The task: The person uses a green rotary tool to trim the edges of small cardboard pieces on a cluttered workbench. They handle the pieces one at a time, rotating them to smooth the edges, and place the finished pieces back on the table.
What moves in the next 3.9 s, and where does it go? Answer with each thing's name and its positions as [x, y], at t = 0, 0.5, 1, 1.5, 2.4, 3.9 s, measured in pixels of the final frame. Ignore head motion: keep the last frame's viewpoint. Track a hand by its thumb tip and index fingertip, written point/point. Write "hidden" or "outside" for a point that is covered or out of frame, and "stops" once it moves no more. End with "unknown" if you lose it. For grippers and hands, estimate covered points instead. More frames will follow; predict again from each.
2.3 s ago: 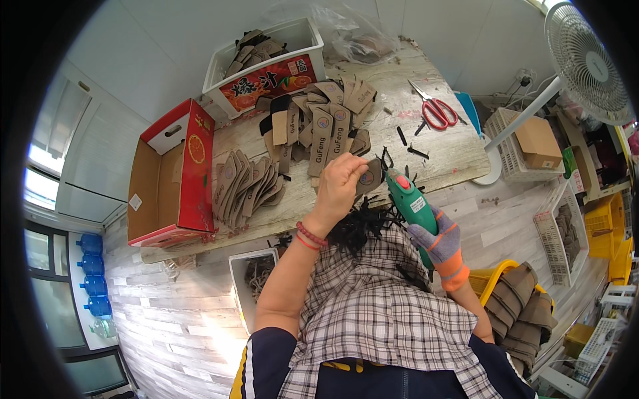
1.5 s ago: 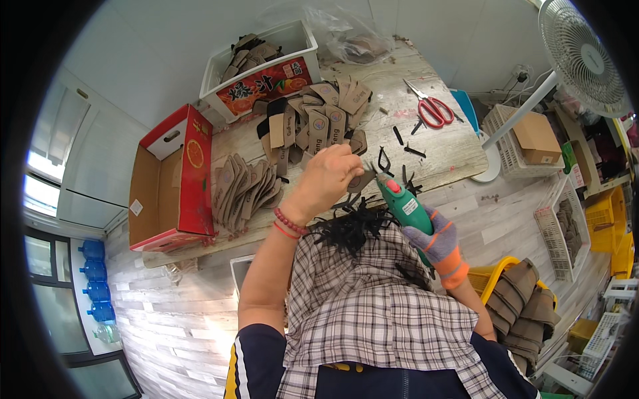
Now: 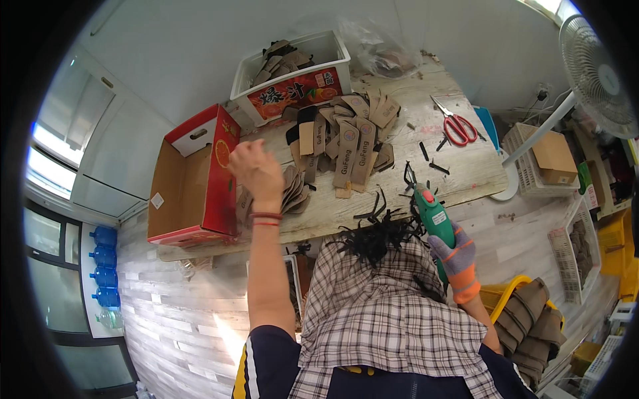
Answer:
green rotary cutting tool: [434, 216] [420, 213] [427, 217] [431, 216] [432, 217] [425, 217]
brown GuFeng strap piece: [345, 156] [362, 161] [396, 188] [401, 203] [397, 196] hidden
brown GuFeng strap piece: [363, 152] [363, 152] [363, 152] [363, 152] [363, 152] [389, 177]
left hand: [273, 154]/[267, 147] [351, 147]/[351, 146] [379, 171]/[377, 168] [388, 182]/[386, 179] [386, 184]/[387, 179] [372, 163]/[368, 160]

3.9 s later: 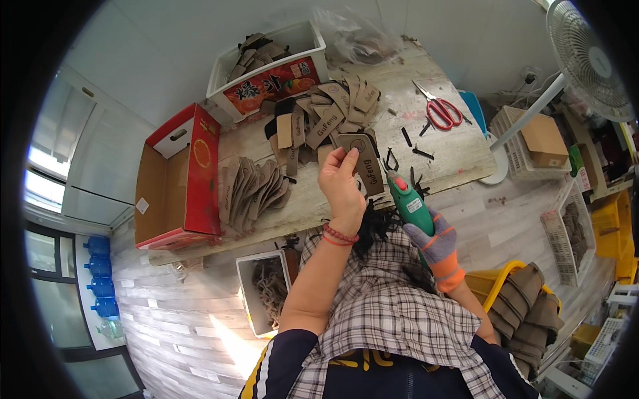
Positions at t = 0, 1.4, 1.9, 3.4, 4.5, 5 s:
brown GuFeng strap piece: [367, 165] [379, 185] [225, 181] hidden hidden hidden
brown GuFeng strap piece: [324, 127] [324, 127] [324, 127] [343, 207] [377, 192] [368, 197]
left hand: [352, 151]/[349, 148] [374, 174]/[377, 170] [223, 165]/[219, 162] [346, 182]/[347, 183] [361, 176]/[364, 176] [361, 179]/[364, 175]
right hand: [405, 228]/[416, 210] [414, 230]/[422, 209] [419, 230]/[426, 212] [404, 233]/[413, 215] [409, 242]/[419, 220] [410, 240]/[418, 219]

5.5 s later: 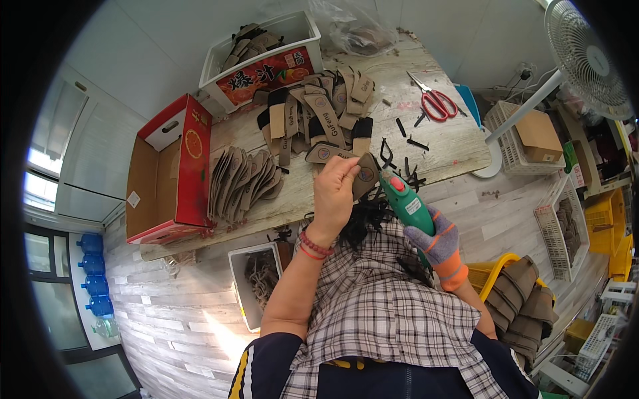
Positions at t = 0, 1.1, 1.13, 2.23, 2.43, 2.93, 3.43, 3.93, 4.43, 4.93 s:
brown GuFeng strap piece: [363, 178] [207, 189] stops
brown GuFeng strap piece: [332, 155] [332, 155] [332, 155] [365, 176] [369, 181] [354, 174] [358, 186] [345, 197] [225, 171] [224, 178]
left hand: [357, 168]/[360, 161] [323, 157]/[309, 151] [325, 158]/[310, 153] [352, 155]/[353, 155] [357, 162]/[359, 163] [355, 158]/[355, 157] [364, 175]/[362, 173] [353, 184]/[347, 182] [242, 138]/[236, 142] [323, 150]/[320, 150]

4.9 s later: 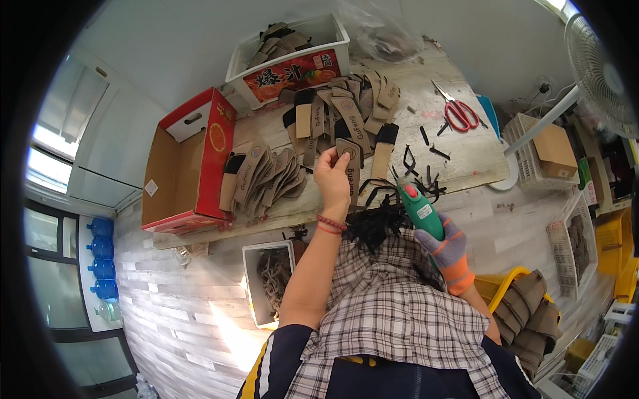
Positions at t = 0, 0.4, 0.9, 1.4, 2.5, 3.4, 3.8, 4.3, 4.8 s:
green rotary cutting tool: [420, 210] [419, 209] [427, 207] [425, 210] [442, 206] [421, 212] stops
brown GuFeng strap piece: [350, 172] [382, 170] [395, 187] [382, 177] [247, 165] hidden hidden hidden hidden
brown GuFeng strap piece: [383, 153] [383, 153] [383, 153] [383, 153] [383, 153] [383, 181] [387, 184] [396, 193] [386, 184]
left hand: [348, 153]/[346, 153] [364, 156]/[362, 157] [383, 169]/[384, 167] [377, 166]/[381, 160] [281, 138]/[276, 132] [360, 160]/[363, 155] [370, 163]/[371, 163] [385, 174]/[387, 173] [378, 168]/[383, 168]
right hand: [416, 234]/[425, 215] [414, 233]/[425, 213] [422, 230]/[431, 211] [420, 234]/[430, 214] [437, 229]/[444, 213] [417, 235]/[428, 217] [417, 237]/[428, 216] [421, 234]/[431, 215] [422, 236]/[430, 217]

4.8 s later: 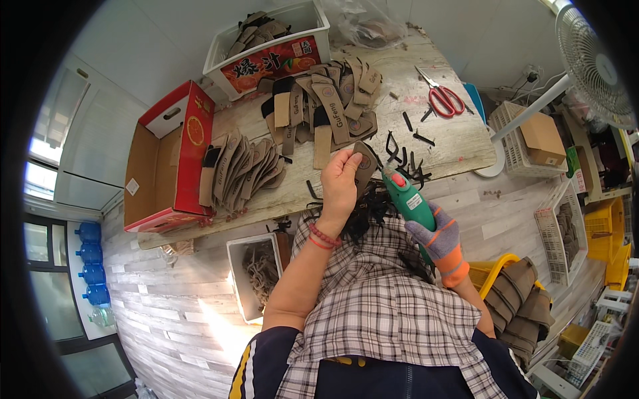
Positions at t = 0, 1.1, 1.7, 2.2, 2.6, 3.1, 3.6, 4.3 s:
brown GuFeng strap piece: [332, 112] [332, 112] [332, 112] [332, 112] [340, 116] [368, 160] [379, 175] [370, 165]
left hand: [358, 155]/[364, 155] [368, 164]/[362, 164] [261, 136]/[262, 137] [317, 100]/[304, 101] [333, 104]/[332, 104] [355, 143]/[354, 142] [371, 159]/[373, 155] [363, 157]/[368, 152]

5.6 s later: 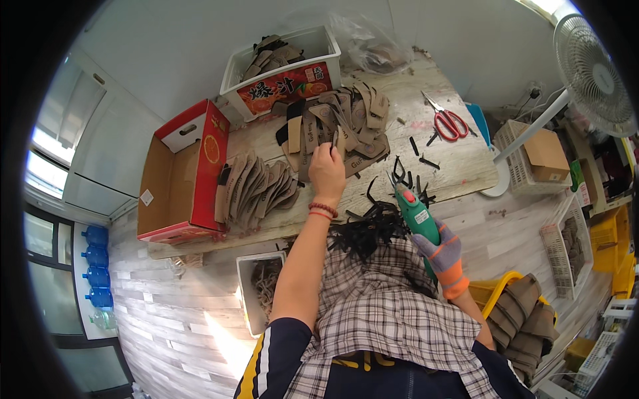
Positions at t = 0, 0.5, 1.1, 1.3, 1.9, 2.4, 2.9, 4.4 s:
green rotary cutting tool: [417, 215] [407, 215] [418, 211] [420, 210] [420, 213] [431, 211] [424, 213] [416, 215]
brown GuFeng strap piece: [339, 145] [367, 183] [387, 197] [386, 202] [381, 189] [309, 172] hidden hidden
brown GuFeng strap piece: [334, 160] [334, 160] [334, 160] [334, 160] [334, 160] [334, 160] [349, 158] [379, 206]
left hand: [338, 148]/[331, 147] [354, 161]/[352, 160] [379, 180]/[377, 179] [379, 182]/[380, 180] [376, 182]/[378, 181] [300, 167]/[299, 165] [336, 136]/[321, 138] [373, 183]/[376, 182]
right hand: [413, 238]/[422, 220] [404, 237]/[415, 219] [413, 234]/[422, 217] [414, 235]/[423, 218] [416, 236]/[423, 219] [426, 234]/[432, 218] [420, 236]/[427, 221] [412, 239]/[419, 221]

